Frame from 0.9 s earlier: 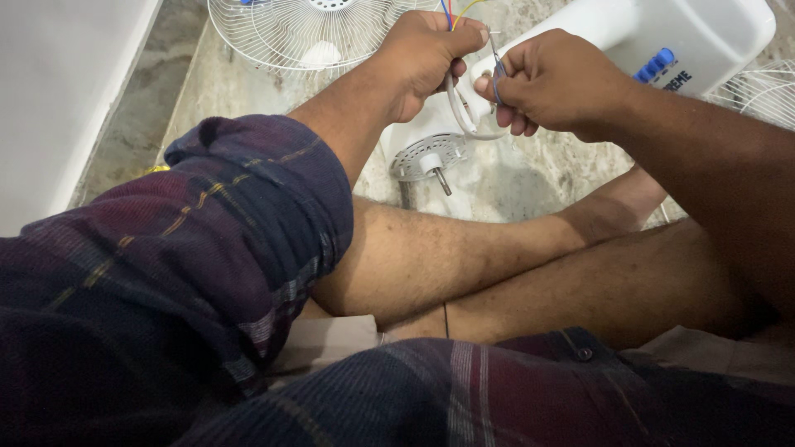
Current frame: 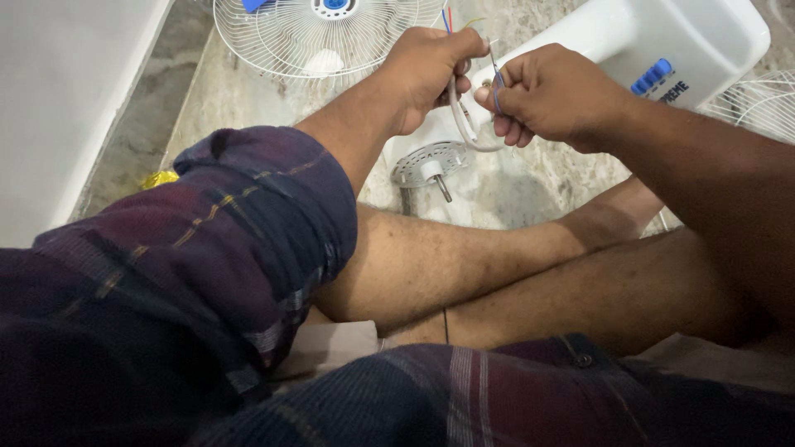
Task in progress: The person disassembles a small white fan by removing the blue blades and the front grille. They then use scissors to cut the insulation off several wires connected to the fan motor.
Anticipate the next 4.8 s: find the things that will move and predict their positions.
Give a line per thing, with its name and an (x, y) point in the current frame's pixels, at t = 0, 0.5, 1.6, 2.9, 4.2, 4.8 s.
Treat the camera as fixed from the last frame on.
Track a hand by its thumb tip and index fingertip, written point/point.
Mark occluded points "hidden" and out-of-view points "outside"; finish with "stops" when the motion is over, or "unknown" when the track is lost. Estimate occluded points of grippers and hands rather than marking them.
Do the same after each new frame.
small blue-handled scissors: (497, 81) (493, 90) (491, 91) (511, 69) (499, 73) (500, 74)
left hand: (483, 47)/(472, 61) (482, 58)/(483, 67) (478, 66)/(480, 73) (491, 62)/(489, 79) (482, 58)/(485, 61) (482, 58)/(482, 61)
right hand: (479, 96)/(496, 119) (475, 103)/(492, 129) (474, 107)/(491, 131) (510, 107)/(505, 61) (495, 116)/(509, 90) (495, 115)/(510, 95)

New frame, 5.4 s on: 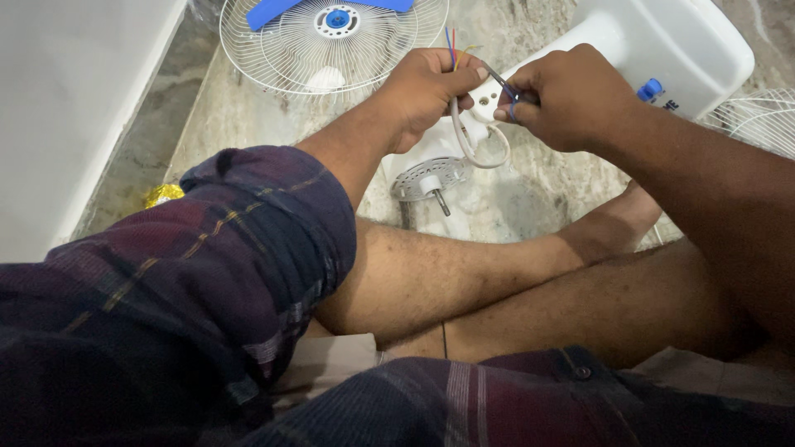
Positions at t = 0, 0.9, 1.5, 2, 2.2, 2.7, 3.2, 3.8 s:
small blue-handled scissors: (507, 89) (515, 156) (519, 186) (514, 197) stops
white cable with colored wire ends: (460, 132) (425, 62) (426, 59) (440, 75) (471, 77) (573, 102) (553, 95) (517, 94)
white fan body with motor: (569, 43) (569, 43) (569, 43) (569, 43) (569, 43) (559, 60) (548, 61) (549, 64)
left hand: (486, 72)/(486, 78) outside outside (379, 12)/(366, 1) (408, 27)/(393, 11) (463, 162)/(425, 81) (398, 132)/(407, 68) (456, 150)/(470, 103)
right hand: (499, 121)/(517, 110) (534, 168)/(546, 155) (534, 197)/(531, 190) (528, 193)/(527, 183) (500, 132)/(524, 104) (596, 66)/(579, 87) (546, 87)/(544, 96) (503, 97)/(499, 110)

